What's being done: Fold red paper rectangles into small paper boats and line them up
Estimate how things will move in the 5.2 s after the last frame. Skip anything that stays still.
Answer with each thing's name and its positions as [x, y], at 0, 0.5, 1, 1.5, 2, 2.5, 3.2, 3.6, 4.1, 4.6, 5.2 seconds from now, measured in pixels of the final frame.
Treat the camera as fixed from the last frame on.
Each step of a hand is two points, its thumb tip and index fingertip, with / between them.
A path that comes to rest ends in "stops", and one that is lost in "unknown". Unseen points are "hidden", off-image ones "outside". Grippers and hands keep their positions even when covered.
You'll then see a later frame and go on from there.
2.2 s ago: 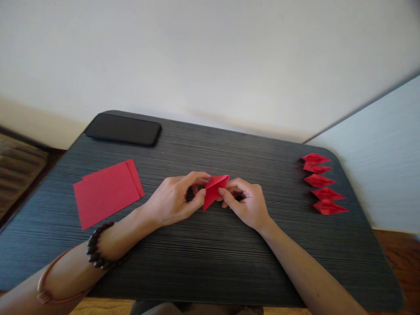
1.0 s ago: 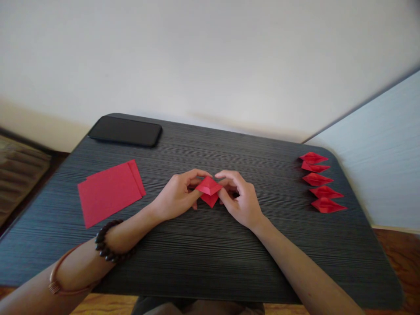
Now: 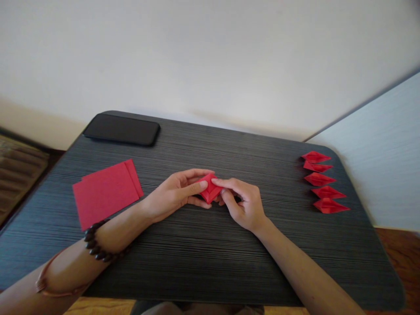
left hand: [208, 185]/[215, 175] [210, 188]/[212, 172] [212, 190]/[216, 184] [212, 190]/[216, 184] [213, 198]/[213, 192] [214, 197]/[215, 192] [213, 197]/[215, 195] [214, 197]/[216, 197] [213, 191]/[214, 200] [211, 183]/[214, 181] [214, 192]/[216, 188]
right hand: [224, 191]/[211, 184] [220, 188]/[219, 177] [216, 190]/[219, 195] [218, 191]/[218, 196] [217, 191]/[217, 189] [216, 190]/[215, 188] [216, 191]/[216, 192] [217, 188]/[220, 187] [216, 188]/[221, 185] [219, 185]/[218, 188] [217, 189]/[217, 189]

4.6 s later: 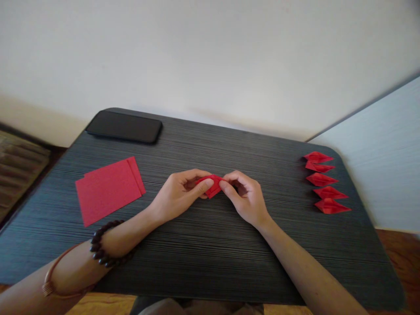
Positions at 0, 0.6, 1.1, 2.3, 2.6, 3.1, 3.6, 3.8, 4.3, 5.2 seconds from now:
left hand: [214, 182]/[217, 180] [217, 190]/[219, 186] [214, 189]/[216, 192] [216, 195]/[212, 168] [218, 197]/[212, 177] [212, 197]/[213, 186] [211, 191]/[216, 186] [206, 190]/[214, 187] [206, 192]/[216, 186] [208, 191]/[213, 188]
right hand: [222, 184]/[221, 187] [220, 188]/[219, 188] [219, 188]/[218, 190] [226, 183]/[221, 185] [226, 186]/[221, 188] [226, 186]/[221, 184] [225, 196]/[217, 182] [225, 193]/[218, 186] [224, 195]/[218, 191] [226, 188]/[225, 188]

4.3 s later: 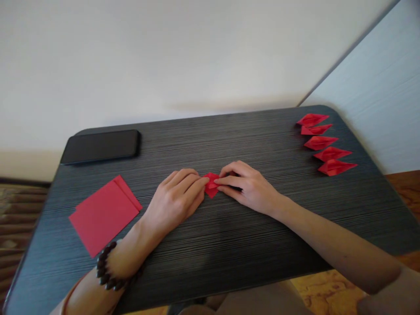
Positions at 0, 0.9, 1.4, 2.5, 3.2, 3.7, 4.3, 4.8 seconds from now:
left hand: [202, 191]/[210, 181] [204, 190]/[208, 185] [205, 181]/[199, 182] [202, 180]/[211, 176] [203, 181]/[210, 176] [204, 181]/[210, 177] [209, 181]/[210, 177] [201, 180]/[209, 173]
right hand: [220, 189]/[214, 186] [222, 181]/[221, 180] [222, 178]/[223, 179] [225, 178]/[221, 178] [231, 178]/[222, 174] [223, 179]/[220, 174] [219, 180]/[219, 176] [228, 177]/[220, 173]

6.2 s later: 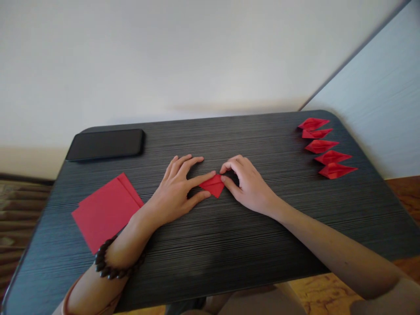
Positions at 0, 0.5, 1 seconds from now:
folded red paper: [214, 186] [211, 176] [213, 183]
left hand: [208, 192]/[216, 175] [202, 174]/[205, 174] [208, 183]/[210, 172]

